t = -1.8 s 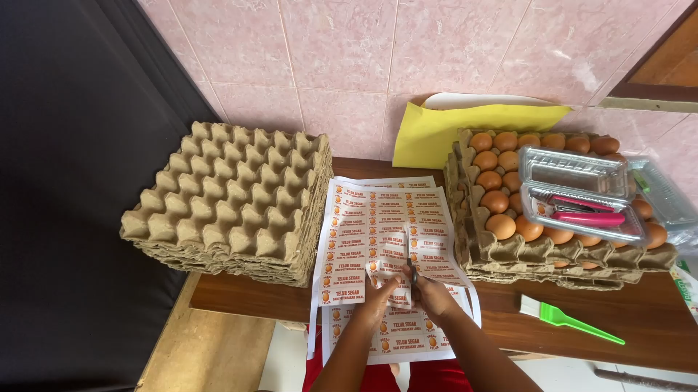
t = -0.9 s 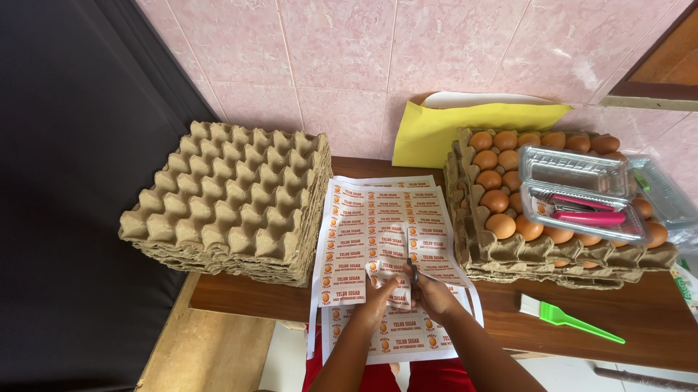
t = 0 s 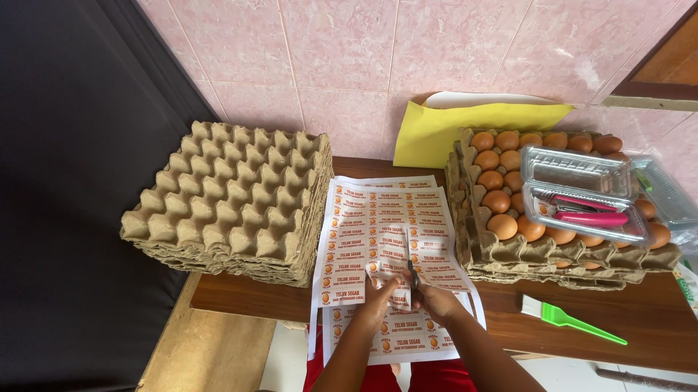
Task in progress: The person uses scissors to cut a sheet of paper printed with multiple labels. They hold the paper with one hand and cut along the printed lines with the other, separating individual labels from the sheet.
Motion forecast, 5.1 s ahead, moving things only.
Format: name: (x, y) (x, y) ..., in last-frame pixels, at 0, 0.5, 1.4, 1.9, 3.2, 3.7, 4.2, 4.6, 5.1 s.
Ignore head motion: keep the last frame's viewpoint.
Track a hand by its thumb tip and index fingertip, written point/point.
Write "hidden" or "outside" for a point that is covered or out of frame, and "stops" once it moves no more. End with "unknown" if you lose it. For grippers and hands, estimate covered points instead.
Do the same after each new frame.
black-handled scissors: (412, 271) (412, 272) (412, 271) (413, 269) (419, 310) (407, 304) (415, 292) (413, 303) (400, 296)
partly cut sheet of printed labels: (388, 241) (388, 240) (388, 241) (389, 241) (383, 244) (390, 234) (391, 231) (392, 227) (392, 226)
left hand: (400, 278)/(390, 263) (399, 278)/(390, 263) (400, 278)/(392, 264) (401, 278)/(394, 265) (336, 302)/(335, 298) (350, 283)/(353, 281) (337, 269)/(341, 266) (359, 273)/(358, 268) (355, 265)/(360, 265)
right hand: (415, 275)/(401, 272) (405, 274)/(417, 298) (404, 275)/(416, 298) (409, 270)/(407, 290) (417, 323)/(408, 323) (409, 318)/(392, 312) (412, 302)/(401, 291) (410, 314)/(398, 309) (402, 303)/(390, 311)

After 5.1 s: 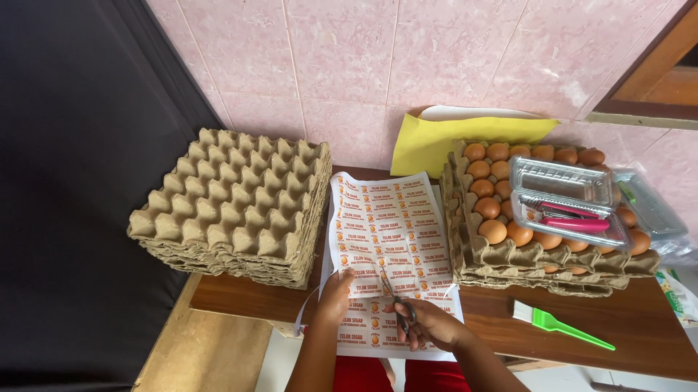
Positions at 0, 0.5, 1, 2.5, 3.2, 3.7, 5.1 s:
black-handled scissors: (396, 298) (392, 289) (392, 292) (391, 282) stops
left hand: (353, 269)/(357, 270) (356, 276)/(357, 267) (339, 257)/(361, 260) (368, 271)/(358, 264) (372, 275)/(363, 266) (371, 276)/(370, 275) (371, 280)/(371, 282)
right hand: (397, 304)/(385, 313) (400, 289)/(386, 303) (394, 294)/(387, 309) (395, 283)/(388, 303) (390, 282)/(394, 294) (387, 286)/(379, 283) (387, 285)/(381, 293)

